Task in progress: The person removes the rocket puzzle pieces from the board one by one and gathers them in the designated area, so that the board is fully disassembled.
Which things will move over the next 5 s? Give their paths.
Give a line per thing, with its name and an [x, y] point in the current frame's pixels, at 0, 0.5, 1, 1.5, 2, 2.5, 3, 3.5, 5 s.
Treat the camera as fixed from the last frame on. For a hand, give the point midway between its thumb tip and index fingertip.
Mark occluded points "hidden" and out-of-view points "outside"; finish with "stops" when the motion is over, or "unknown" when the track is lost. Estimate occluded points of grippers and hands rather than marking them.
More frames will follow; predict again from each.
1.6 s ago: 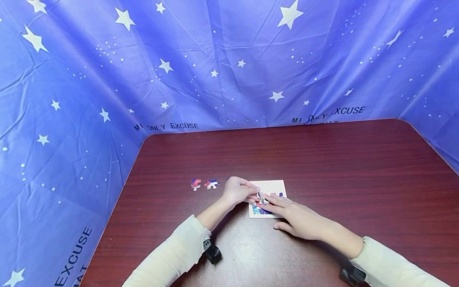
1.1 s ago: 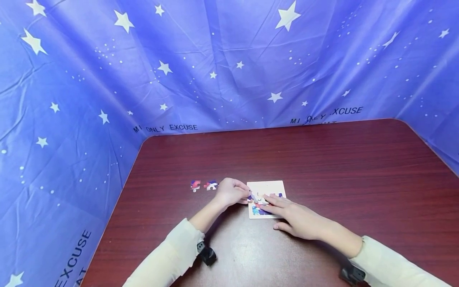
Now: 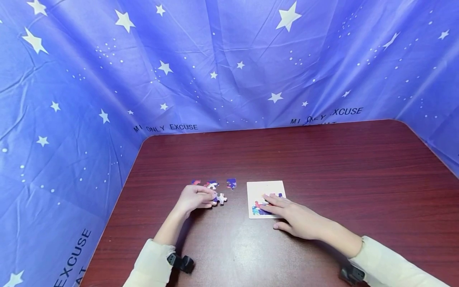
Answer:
purple and white puzzle piece: [219, 199] [205, 199] [195, 199] stops
left hand: [218, 197] [204, 197] [193, 197] [192, 197] [192, 197] [191, 196] [203, 191] [238, 187] [268, 199]
right hand: [270, 217] [270, 217] [270, 217] [270, 216] [269, 217] [269, 216] [267, 216] [274, 217] [278, 222]

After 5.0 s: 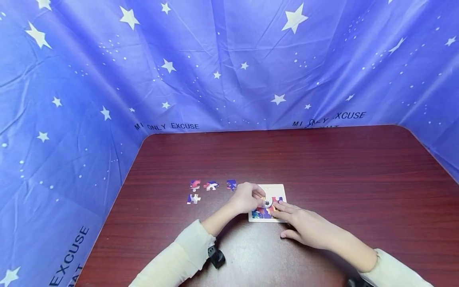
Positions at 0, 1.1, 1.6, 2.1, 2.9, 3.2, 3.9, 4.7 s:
white puzzle piece with rocket window: [267, 203] [267, 202] [266, 202] [257, 206] [227, 204] [214, 201] stops
left hand: [268, 201] [271, 198] [269, 197] [259, 201] [228, 201] [214, 199] stops

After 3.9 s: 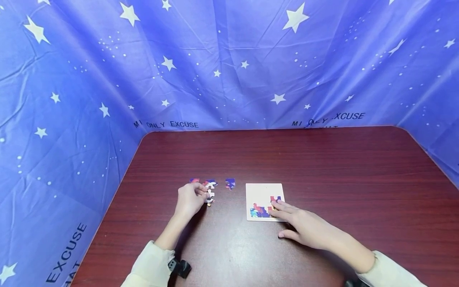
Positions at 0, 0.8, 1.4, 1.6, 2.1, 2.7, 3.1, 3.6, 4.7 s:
left hand: [210, 195] [211, 196] [211, 195] [212, 193] [239, 186] [269, 198] [275, 202] stops

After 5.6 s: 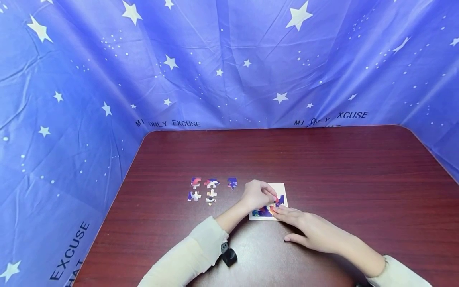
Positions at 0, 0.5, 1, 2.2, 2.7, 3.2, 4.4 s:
red and purple edge puzzle piece: [280, 200] [270, 193] [247, 194] [232, 195] stops
left hand: [279, 199] [269, 193] [247, 194] [232, 192] [232, 192] [233, 193] [260, 209]

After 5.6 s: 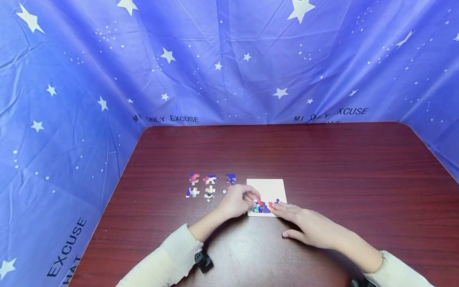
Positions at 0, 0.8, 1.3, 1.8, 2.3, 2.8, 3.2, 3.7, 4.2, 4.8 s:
teal and red corner puzzle piece: [257, 205] [245, 202] [226, 197] [204, 198] [188, 201] [186, 207] stops
left hand: [259, 202] [246, 199] [226, 196] [203, 196] [189, 200] [187, 206] [187, 206] [187, 203] [217, 197] [256, 202]

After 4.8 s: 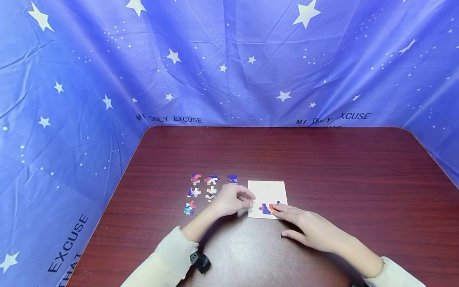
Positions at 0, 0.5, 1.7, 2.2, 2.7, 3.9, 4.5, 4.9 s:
purple and orange puzzle piece: [268, 209] [268, 209] [271, 211] [271, 209] [272, 208] [266, 209] [248, 211] [235, 214]
left hand: [257, 203] [264, 208] [271, 210] [270, 208] [271, 206] [264, 208] [247, 210] [233, 213]

